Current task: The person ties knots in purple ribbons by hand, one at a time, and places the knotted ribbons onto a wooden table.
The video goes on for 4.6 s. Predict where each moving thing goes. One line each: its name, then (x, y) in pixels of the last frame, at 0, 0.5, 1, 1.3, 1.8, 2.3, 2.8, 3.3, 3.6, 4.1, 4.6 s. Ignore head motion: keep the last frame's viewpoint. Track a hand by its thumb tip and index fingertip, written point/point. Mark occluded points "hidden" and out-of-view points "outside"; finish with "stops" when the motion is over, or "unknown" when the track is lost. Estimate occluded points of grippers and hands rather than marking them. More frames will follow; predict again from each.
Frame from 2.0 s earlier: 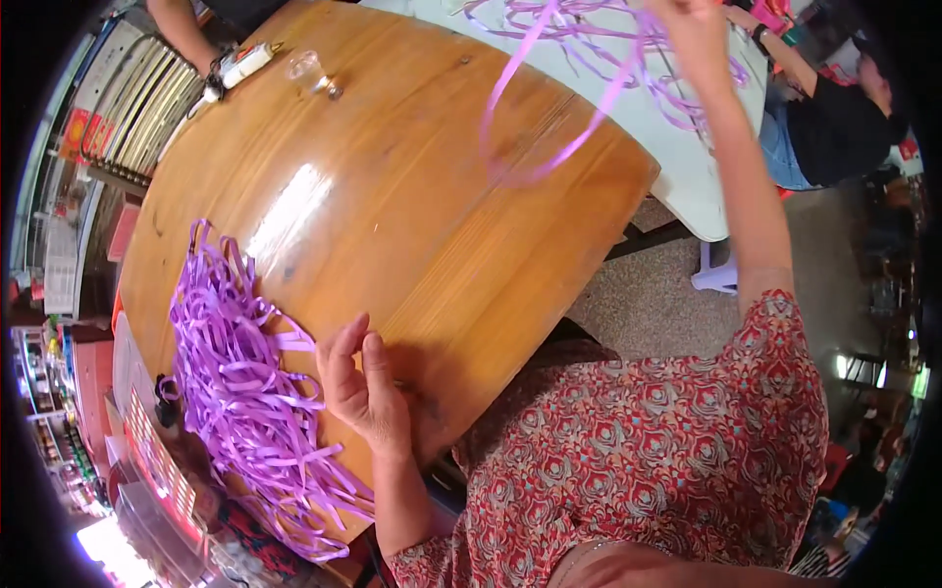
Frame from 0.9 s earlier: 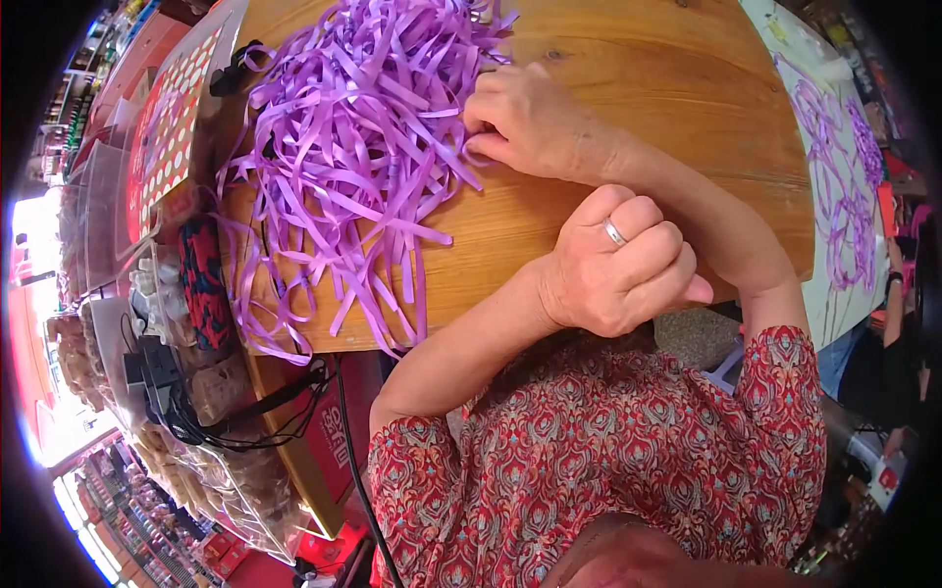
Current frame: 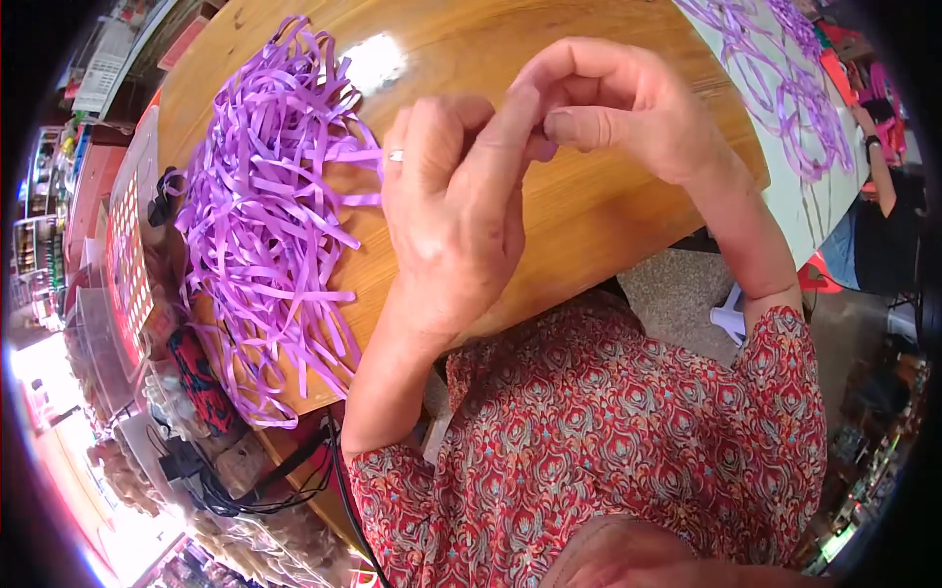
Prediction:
purple ribbon: (542, 147) (497, 105) (500, 84) (512, 127) (570, 119) (557, 126) (556, 114) (549, 108) (567, 100) (554, 109) (547, 115)
left hand: (515, 140)/(528, 89) (445, 111)/(446, 90) (367, 129)/(362, 107) (314, 160)/(307, 128) (555, 135)/(554, 128) (534, 130)/(533, 126) (542, 130)/(535, 116) (533, 130)/(527, 111) (536, 125)/(529, 105) (536, 120)/(530, 104) (544, 132)/(539, 120)
right hand: (555, 130)/(517, 81) (547, 158)/(515, 130) (595, 82)/(564, 65) (625, 91)/(607, 82) (599, 123)/(592, 99) (592, 134)/(584, 119) (578, 134)/(557, 119) (574, 127)/(552, 102) (599, 120)/(563, 85) (579, 130)/(548, 95) (567, 131)/(561, 108)

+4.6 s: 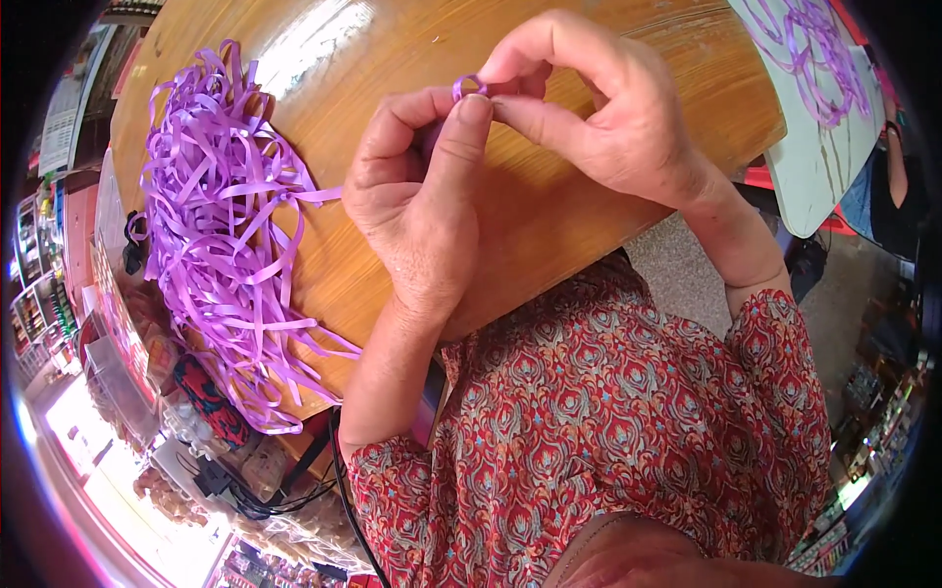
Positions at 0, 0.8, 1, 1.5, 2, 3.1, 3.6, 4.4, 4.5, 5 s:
purple ribbon: (469, 85) (431, 200) (461, 105) (447, 91) (436, 102) (474, 101) stops
left hand: (470, 108)/(462, 93) (447, 115)/(450, 107) (464, 110)/(467, 106) (452, 104)/(447, 97) (431, 116)/(424, 101) (472, 127)/(455, 95) (451, 127)/(444, 108) (451, 132)/(444, 112) (454, 131)/(447, 111) (429, 115)/(444, 107)
right hand: (501, 102)/(484, 74) (492, 109)/(463, 89) (502, 78)/(479, 51) (491, 110)/(480, 88) (476, 104)/(468, 78) (510, 92)/(507, 82) (503, 89)/(497, 77) (495, 99)/(465, 50) (504, 97)/(497, 71) (505, 110)/(497, 69)

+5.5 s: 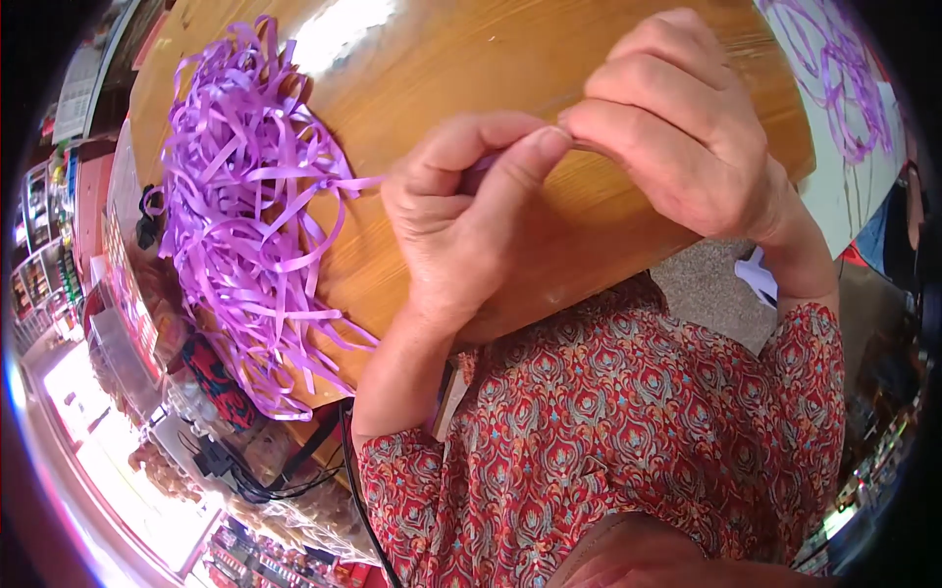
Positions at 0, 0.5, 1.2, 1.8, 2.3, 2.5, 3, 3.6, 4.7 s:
purple ribbon: (489, 160) (572, 111) (459, 182) (500, 134) (530, 97) (447, 101) (617, 108) (618, 121) (602, 89)
left hand: (554, 140)/(550, 134) (543, 122)/(534, 120) (98, 288)/(112, 248) (303, 127)/(211, 116) (424, 96)/(422, 76) (586, 101)/(577, 51) (586, 111)/(584, 97) (589, 111)/(590, 94) (600, 112)/(595, 92)
right hand: (614, 128)/(594, 98) (598, 136)/(571, 70) (583, 168)/(537, 132) (635, 121)/(615, 103) (678, 94)/(666, 76) (642, 111)/(629, 79) (727, 85)/(724, 37) (658, 139)/(643, 112) (631, 118)/(611, 71)

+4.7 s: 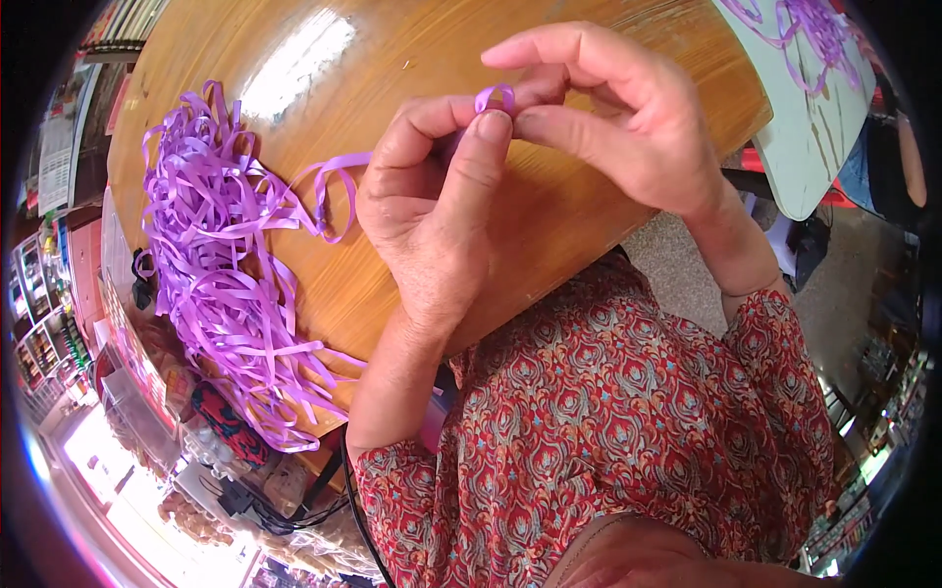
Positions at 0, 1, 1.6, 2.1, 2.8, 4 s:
purple ribbon: (495, 97) (474, 98) (478, 103) (485, 105) (472, 98) (454, 99)
left hand: (498, 120)/(488, 102) (467, 104)/(464, 99) (472, 113)/(461, 106) (478, 119)/(477, 101) (478, 110)/(464, 102) (450, 120)/(442, 97)
right hand: (533, 116)/(499, 77) (535, 102)/(532, 66) (521, 87)/(512, 67) (537, 99)/(527, 94) (513, 110)/(510, 99) (503, 103)/(482, 79)

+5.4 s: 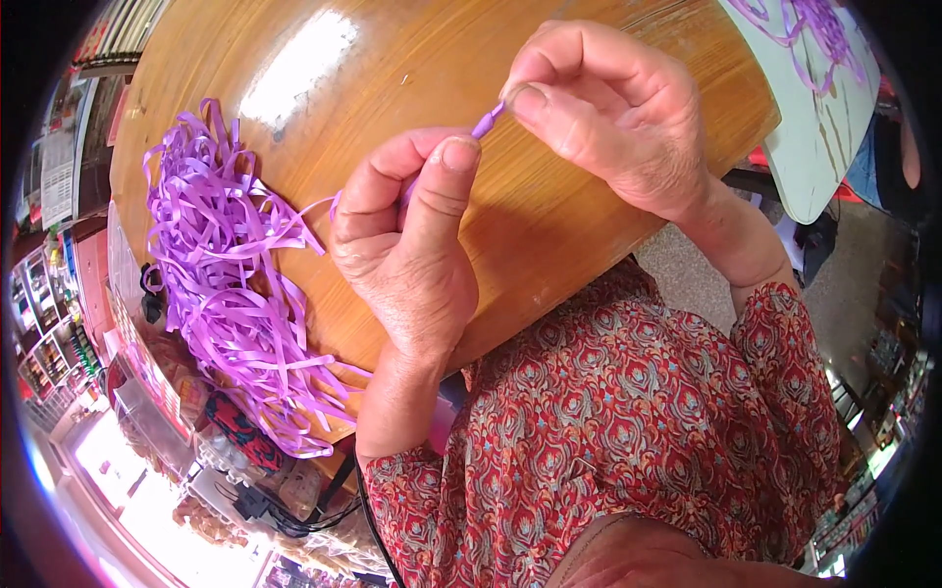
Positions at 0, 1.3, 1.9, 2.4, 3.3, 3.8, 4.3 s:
purple ribbon: (486, 123) (484, 126) (497, 103) (427, 169) (412, 133) (348, 163) (386, 197)
left hand: (459, 153)/(445, 137) (452, 148)/(442, 138) (439, 178)/(427, 147) (396, 239)/(388, 222) (222, 328)/(225, 318) (192, 374)/(188, 354) (210, 321)/(205, 300)
right hand: (524, 111)/(516, 102) (557, 129)/(558, 110) outside (541, 45)/outside (745, 8)/outside outside unknown

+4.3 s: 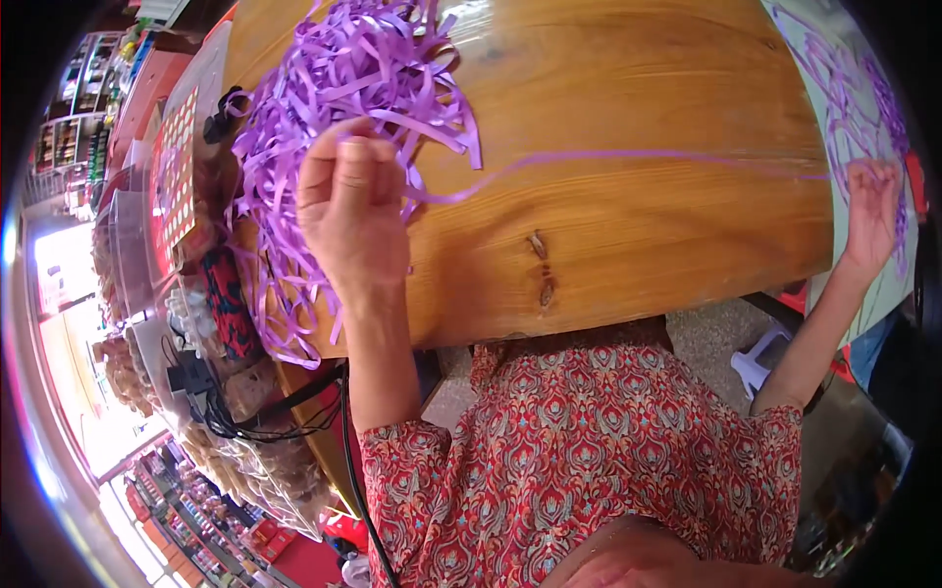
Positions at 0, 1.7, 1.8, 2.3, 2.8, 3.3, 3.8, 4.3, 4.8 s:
purple ribbon: (589, 154) (602, 167) (601, 166) (599, 165) (608, 165) (595, 162) (589, 162) (592, 165) (597, 168)
left hand: (343, 144)/(352, 124) (611, 208)/(605, 183) (612, 211)/(604, 188) (612, 212)/(605, 194) (619, 227)/(609, 213) (627, 239)/(624, 223) (630, 251)/(634, 238) (624, 248)/(633, 244) (639, 286)/(634, 265)
right hand: (890, 186)/(889, 154) (637, 209)/(635, 180) (636, 210)/(634, 181) (634, 209)/(635, 176) (654, 225)/(648, 194) (633, 242)/(638, 210) (639, 255)/(641, 219) (649, 251)/(647, 212) (642, 283)/(657, 256)

